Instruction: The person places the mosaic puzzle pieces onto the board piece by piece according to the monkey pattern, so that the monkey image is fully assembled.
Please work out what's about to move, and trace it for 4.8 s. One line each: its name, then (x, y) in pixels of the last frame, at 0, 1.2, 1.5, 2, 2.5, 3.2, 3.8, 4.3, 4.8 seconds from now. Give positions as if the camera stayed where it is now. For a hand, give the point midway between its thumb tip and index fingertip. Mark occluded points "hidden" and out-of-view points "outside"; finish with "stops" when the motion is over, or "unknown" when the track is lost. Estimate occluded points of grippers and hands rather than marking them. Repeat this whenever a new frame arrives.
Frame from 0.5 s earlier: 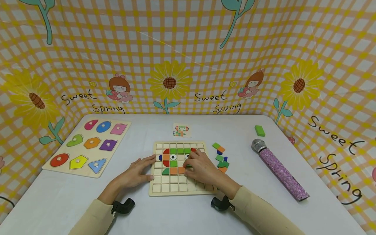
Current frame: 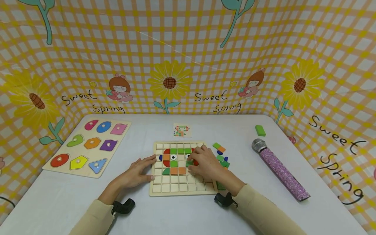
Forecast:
light green square tile: (216, 146) (216, 145) (216, 145) (215, 145) (200, 155) (170, 172) (165, 178) stops
right hand: (198, 164) (226, 145) (228, 146) (226, 145) (211, 155) (183, 171) (177, 178) (178, 177) (199, 168)

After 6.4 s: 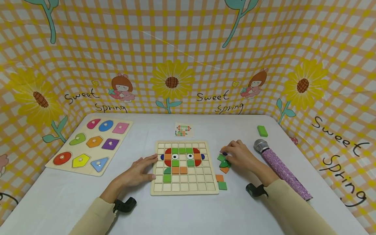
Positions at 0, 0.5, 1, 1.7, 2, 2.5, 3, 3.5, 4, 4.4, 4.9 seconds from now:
green square tile: (222, 158) (220, 157) (219, 157) (206, 162) (190, 172) (176, 178) stops
right hand: (232, 154) (230, 155) (230, 156) (218, 162) (202, 171) (188, 177) (187, 177) (198, 169) (227, 151) (235, 148) (236, 149)

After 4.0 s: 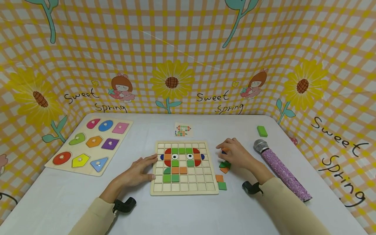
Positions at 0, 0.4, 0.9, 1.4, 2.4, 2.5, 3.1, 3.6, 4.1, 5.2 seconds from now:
orange square tile: (224, 149) (225, 149) (226, 150) (225, 150) (189, 174) (188, 173) (184, 177) stops
right hand: (227, 151) (235, 148) (235, 149) (235, 150) (200, 174) (199, 174) (194, 177) (194, 177) (212, 169) (232, 167)

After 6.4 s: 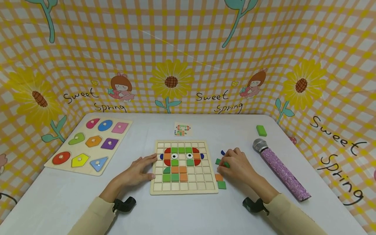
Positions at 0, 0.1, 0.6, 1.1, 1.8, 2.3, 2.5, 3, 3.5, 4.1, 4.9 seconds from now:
green quarter-circle tile: (219, 161) (218, 161) (215, 158) (213, 159) (199, 172) (192, 176) stops
right hand: (229, 168) (230, 167) (226, 159) (222, 160) (208, 172) (200, 177) (200, 176) (201, 176) (220, 174) (233, 168) (231, 168)

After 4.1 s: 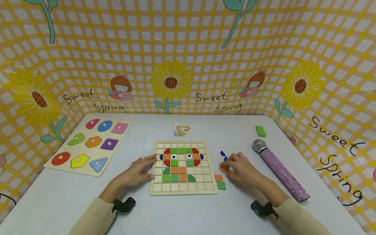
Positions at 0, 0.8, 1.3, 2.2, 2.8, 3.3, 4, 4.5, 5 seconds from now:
orange square tile: (223, 169) (221, 169) (195, 177) (166, 186) stops
right hand: (232, 169) (230, 169) (205, 177) (176, 185) (176, 186) (200, 180) (233, 185) stops

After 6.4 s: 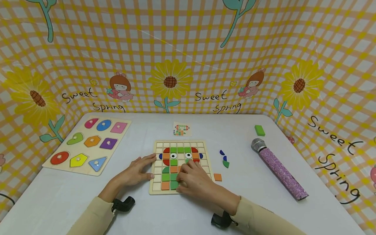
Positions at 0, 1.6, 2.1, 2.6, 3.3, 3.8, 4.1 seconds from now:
orange square tile: (217, 177) (218, 177) (218, 177) (209, 177) (184, 185) stops
right hand: (187, 184) (228, 177) (229, 177) (220, 176) (196, 183) (194, 184) (197, 181)

